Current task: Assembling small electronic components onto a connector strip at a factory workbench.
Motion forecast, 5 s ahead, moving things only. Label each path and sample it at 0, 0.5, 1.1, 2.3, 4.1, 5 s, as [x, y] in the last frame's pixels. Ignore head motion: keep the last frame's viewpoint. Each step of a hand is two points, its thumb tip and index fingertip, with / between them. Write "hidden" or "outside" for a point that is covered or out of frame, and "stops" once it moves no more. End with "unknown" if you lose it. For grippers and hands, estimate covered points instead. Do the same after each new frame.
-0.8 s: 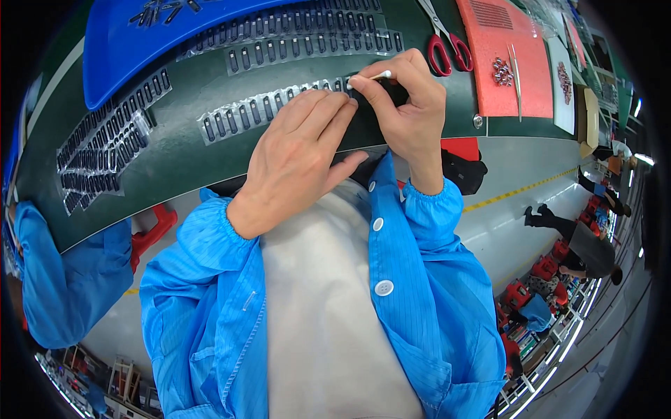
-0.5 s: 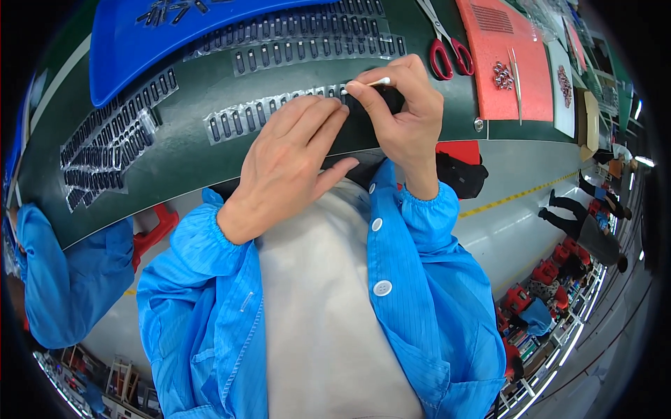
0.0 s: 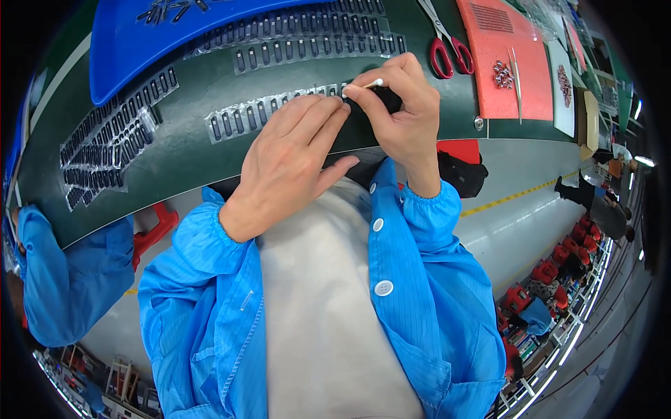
white cotton swab: [364, 86] [354, 86] hidden [345, 91] [322, 94] [316, 99]
clear strip of black components: [283, 103] [283, 102] [291, 103] [302, 101] hidden [304, 108]
left hand: [344, 160]/[345, 110] [336, 161]/[334, 109] [331, 165]/[328, 114] [327, 163]/[322, 117] unknown
right hand: [352, 90]/[357, 83] [338, 90]/[345, 85] unknown

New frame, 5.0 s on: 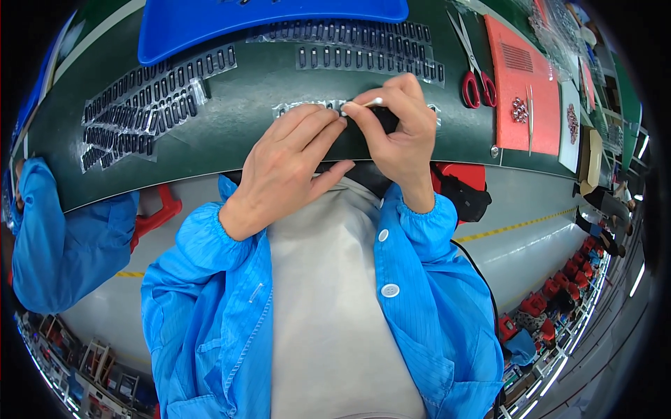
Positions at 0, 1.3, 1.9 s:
white cotton swab: [363, 106] [341, 104] [346, 104]
left hand: [340, 163]/[339, 121] [324, 165]/[321, 127] [314, 165]/[312, 127]
right hand: [347, 106]/[354, 100] [328, 107]/[334, 99] [330, 104]/[336, 98]

